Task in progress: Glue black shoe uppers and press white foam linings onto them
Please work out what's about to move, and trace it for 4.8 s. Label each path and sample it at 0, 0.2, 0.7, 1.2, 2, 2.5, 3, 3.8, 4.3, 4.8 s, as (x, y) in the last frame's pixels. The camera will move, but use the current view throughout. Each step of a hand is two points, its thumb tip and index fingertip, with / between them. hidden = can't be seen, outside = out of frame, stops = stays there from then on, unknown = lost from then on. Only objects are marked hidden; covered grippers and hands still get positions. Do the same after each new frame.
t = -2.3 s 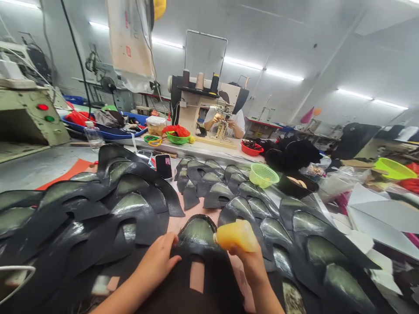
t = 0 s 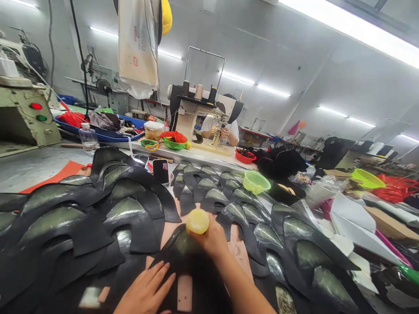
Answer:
yellow glue bottle: (197, 223) (174, 243) (198, 238) (209, 232) (223, 239) (190, 221) (197, 229) (208, 242) (220, 222) (212, 223)
black shoe upper: (185, 255) (185, 255) (185, 255) (188, 252) (128, 238) (85, 229) stops
black shoe upper: hidden hidden hidden hidden (184, 256) (184, 256) (184, 256) (185, 250) (152, 230) (114, 235)
left hand: (164, 307)/(174, 277) (165, 307)/(174, 278) (168, 281)/(166, 279) (163, 274)/(165, 248) unknown
right hand: (186, 238)/(193, 218) (171, 249)/(178, 225) (193, 250)/(195, 227) (206, 250)/(207, 227) (222, 251)/(220, 232) (181, 238)/(186, 219) unknown

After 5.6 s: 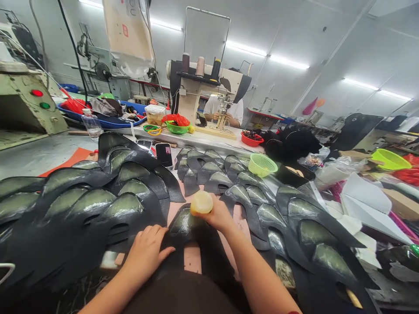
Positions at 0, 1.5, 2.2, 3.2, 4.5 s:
yellow glue bottle: (201, 205) (195, 206) (203, 197) (213, 201) hidden
black shoe upper: hidden (190, 226) (190, 226) (190, 221) (135, 186)
left hand: (168, 245)/(168, 232) (163, 221)/(166, 216) (171, 248)/(175, 242) (174, 232)/(175, 221) (168, 253)/(172, 251)
right hand: (193, 219)/(197, 199) (189, 215)/(194, 197) (194, 214)/(198, 196) (207, 209)/(213, 193) unknown

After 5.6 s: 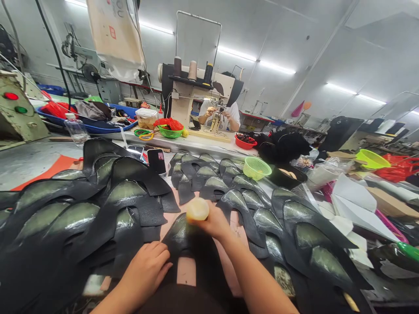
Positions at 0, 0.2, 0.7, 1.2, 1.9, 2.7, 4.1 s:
yellow glue bottle: (197, 211) (197, 226) (208, 220) (245, 235) (241, 237) (244, 242) (172, 232)
black shoe upper: (185, 238) (185, 238) (185, 238) (189, 237) (188, 237) (189, 238) (98, 231)
left hand: (166, 261)/(166, 265) (169, 256)/(167, 259) (175, 248)/(171, 239) (173, 248)/(173, 231) (174, 250)/(174, 225) (172, 252)/(178, 224) (160, 280)/(164, 276)
right hand: (188, 230)/(191, 210) (196, 236)/(195, 214) (207, 235)/(205, 213) (246, 245)/(239, 230) (243, 248)/(233, 232) (247, 252)/(237, 238) (170, 238)/(176, 214)

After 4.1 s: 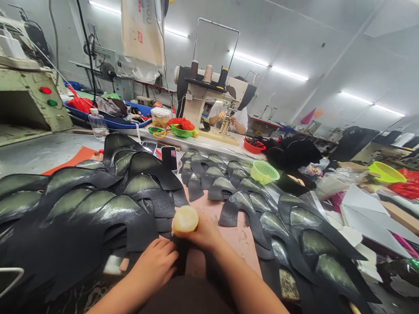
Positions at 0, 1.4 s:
yellow glue bottle: (185, 222) (219, 222)
right hand: (183, 226)/(188, 205) (219, 236)/(215, 213)

